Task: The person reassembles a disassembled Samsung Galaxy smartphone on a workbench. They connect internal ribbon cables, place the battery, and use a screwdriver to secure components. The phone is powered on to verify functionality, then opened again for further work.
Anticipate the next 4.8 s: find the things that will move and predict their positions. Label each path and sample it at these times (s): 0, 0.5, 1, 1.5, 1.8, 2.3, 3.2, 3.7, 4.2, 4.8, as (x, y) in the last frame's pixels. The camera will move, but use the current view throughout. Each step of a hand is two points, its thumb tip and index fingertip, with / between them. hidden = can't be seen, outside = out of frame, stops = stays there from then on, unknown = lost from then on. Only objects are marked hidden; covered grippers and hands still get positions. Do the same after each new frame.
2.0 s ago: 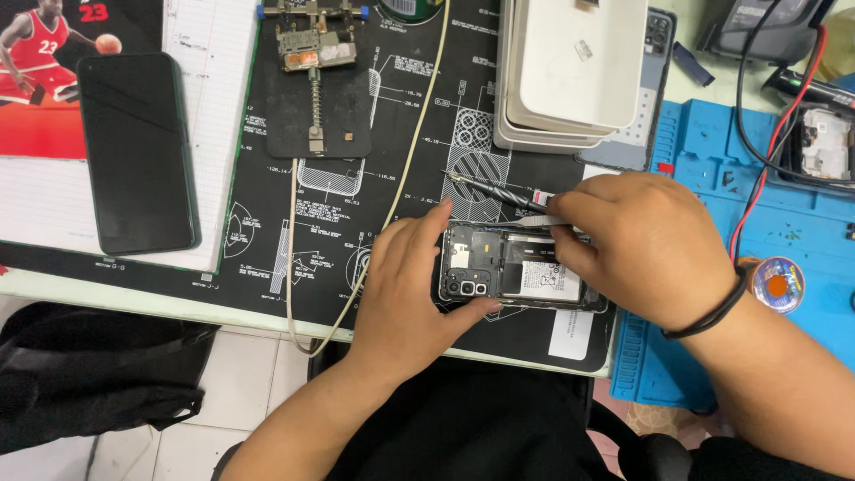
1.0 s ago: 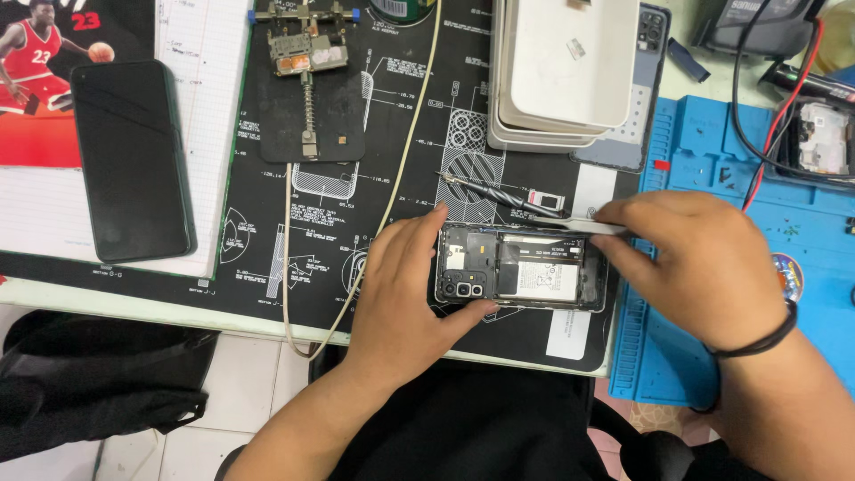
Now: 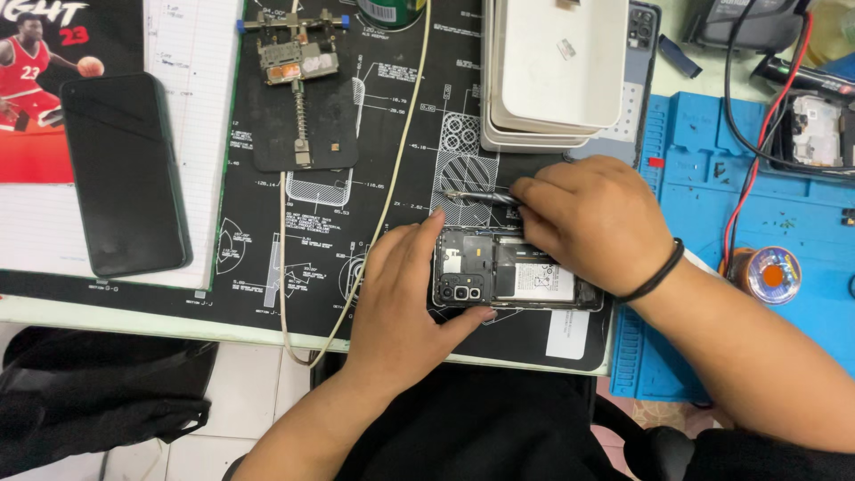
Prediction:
metal pry tool with spiral grip: (500, 199) (548, 229) (544, 227) (537, 233) (533, 228) (532, 231) (536, 235) (568, 233) (572, 258) (597, 268)
left hand: (488, 316)/(436, 215) (491, 316)/(439, 214) (492, 317)/(441, 214) (492, 321)/(464, 221) (490, 323)/(480, 219) (489, 324)/(481, 222) (492, 327)/(473, 224) (493, 324)/(471, 220) (482, 320)/(474, 213) (539, 323)/(488, 210)
right hand: (525, 214)/(518, 189) (574, 244)/(568, 225) (570, 247)/(568, 227) (550, 249)/(547, 223) (545, 240)/(546, 220) (542, 239)/(546, 222) (546, 242)/(549, 227) (582, 243)/(590, 229) (588, 268)/(596, 254) (596, 282)/(610, 268)

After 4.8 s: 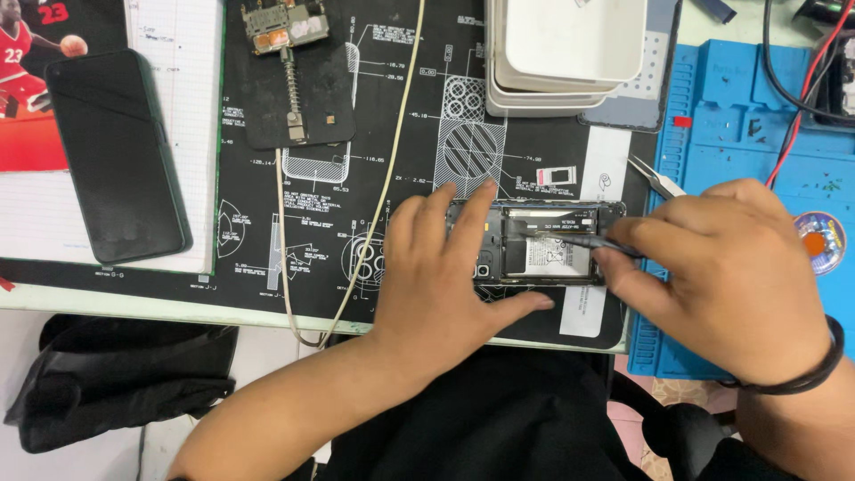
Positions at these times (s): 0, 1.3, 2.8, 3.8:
metal pry tool with spiral grip: (608, 244) (565, 293) (549, 311) (573, 326)
left hand: (542, 305)/(484, 185) (468, 301)/(474, 192) (482, 297)/(504, 215) (500, 289)/(493, 191)
right hand: (604, 260)/(621, 244) (571, 313)/(585, 300) (542, 321)/(564, 311) (566, 332)/(586, 323)

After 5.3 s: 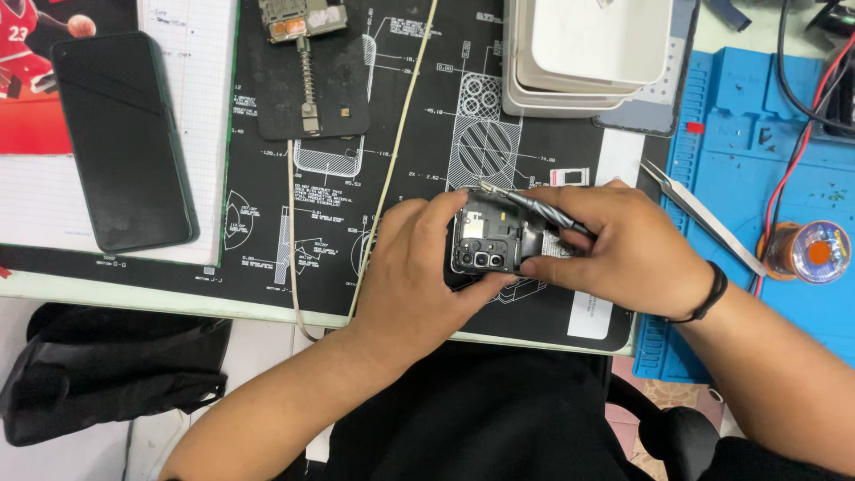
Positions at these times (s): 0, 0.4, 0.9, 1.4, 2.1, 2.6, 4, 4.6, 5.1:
opened Samsung smartphone: (532, 242) (531, 242) (547, 233) (547, 233) (542, 236) (546, 231) (643, 245) (636, 246) (626, 268)
metal pry tool with spiral grip: (545, 211) (544, 195) (692, 198) (789, 174) (730, 142) (764, 140) stops
black motherboard cover plate: (486, 238) (485, 236) (493, 101) outside stops
left hand: (507, 284)/(460, 192) (509, 292)/(457, 185) (516, 199)/outside unknown
right hand: (528, 269)/(517, 198) (519, 234)/(512, 203) (670, 225)/(648, 189) (784, 211)/(774, 198) (724, 183)/(739, 168) (558, 291)/(548, 180) (638, 276)/(676, 248) (624, 275)/(661, 258) (680, 275)/(721, 243)

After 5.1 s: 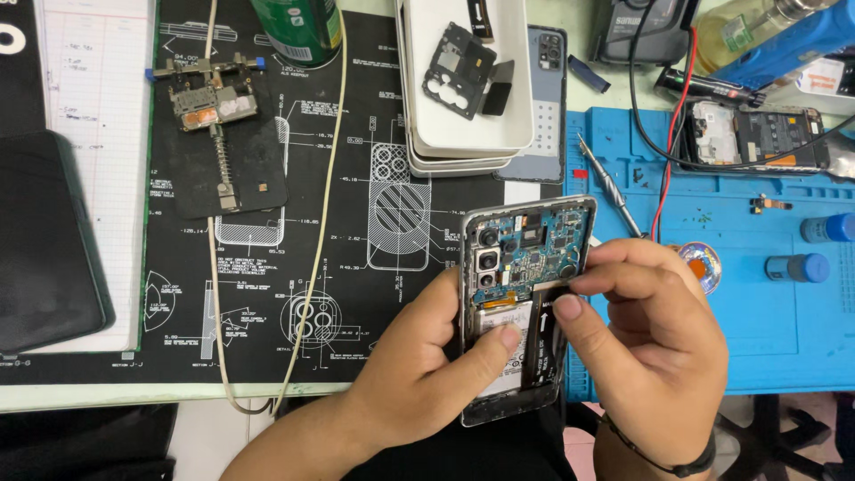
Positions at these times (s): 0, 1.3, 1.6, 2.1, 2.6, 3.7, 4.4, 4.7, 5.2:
opened Samsung smartphone: (521, 307) (515, 342) (517, 352) (520, 358) (530, 383) (531, 369) (534, 363) (535, 361) (535, 354)
left hand: (509, 340)/(521, 279) (499, 365)/(515, 299) (503, 380)/(521, 309) (512, 396)/(533, 321) (513, 420)/(540, 336) (513, 410)/(537, 334) (514, 404)/(537, 335) (521, 409)/(542, 330) (539, 404)/(542, 331)
right hand: (561, 308)/(583, 278) (569, 409)/(614, 385) (573, 436)/(615, 424) (577, 456)/(621, 442) outside/(636, 469) (581, 463)/(618, 458) (585, 438)/(626, 420) (585, 428)/(627, 415) (602, 382)/(640, 291)

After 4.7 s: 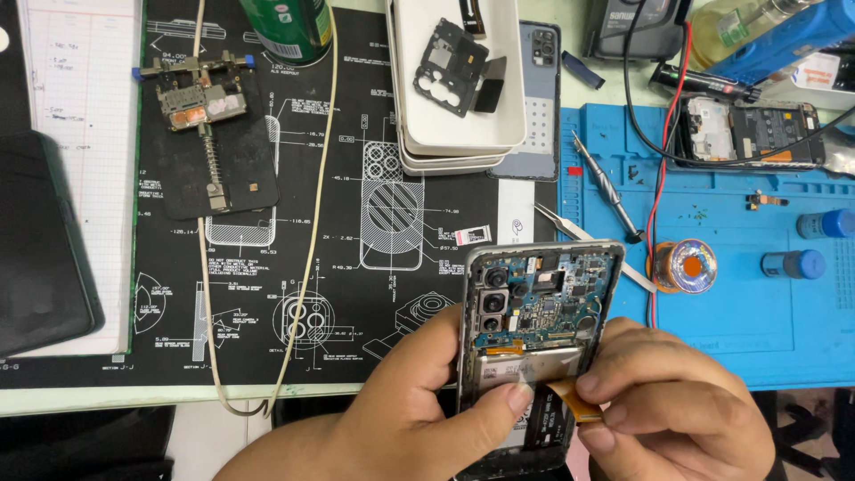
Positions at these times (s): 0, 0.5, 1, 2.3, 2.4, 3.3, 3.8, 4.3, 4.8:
left hand: (518, 404)/(538, 324) (536, 398)/(538, 326) (536, 399)/(537, 332) (526, 397)/(529, 336) (524, 397)/(525, 333) (523, 399)/(524, 346) (521, 395)/(518, 335) (527, 391)/(527, 353) (522, 385)/(518, 332)
right hand: (582, 423)/(624, 409) (599, 376)/(637, 284) (557, 357)/(555, 292) (549, 366)/(549, 307) (550, 371)/(549, 309) (546, 362)/(540, 315) (543, 361)/(536, 313) (544, 357)/(537, 311) (553, 350)/(533, 301)

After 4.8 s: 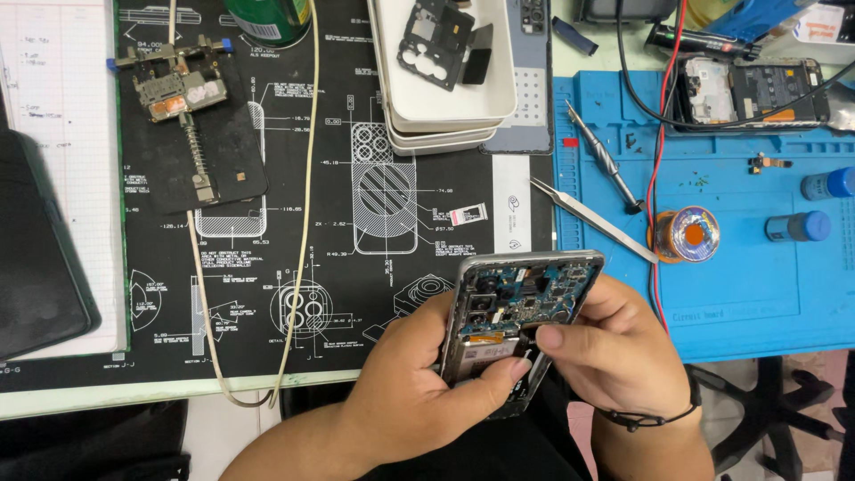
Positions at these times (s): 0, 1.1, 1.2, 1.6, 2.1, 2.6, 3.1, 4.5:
opened Samsung smartphone: (514, 334) (513, 320) (516, 325) (517, 326) (517, 323) (494, 294) (494, 286) (496, 375)
left hand: (516, 372)/(510, 319) (519, 361)/(513, 294) (521, 366)/(515, 294) (523, 369)/(515, 292) (520, 367)/(520, 290) (480, 330)/(494, 268) (483, 344)/(499, 280) (416, 361)/(421, 327)
right hand: (548, 334)/(525, 285) (518, 327)/(512, 279) (517, 327)/(510, 285) (516, 325)/(513, 289) (510, 318)/(512, 280) (457, 392)/(503, 278) (467, 359)/(488, 276) (526, 436)/(481, 380)

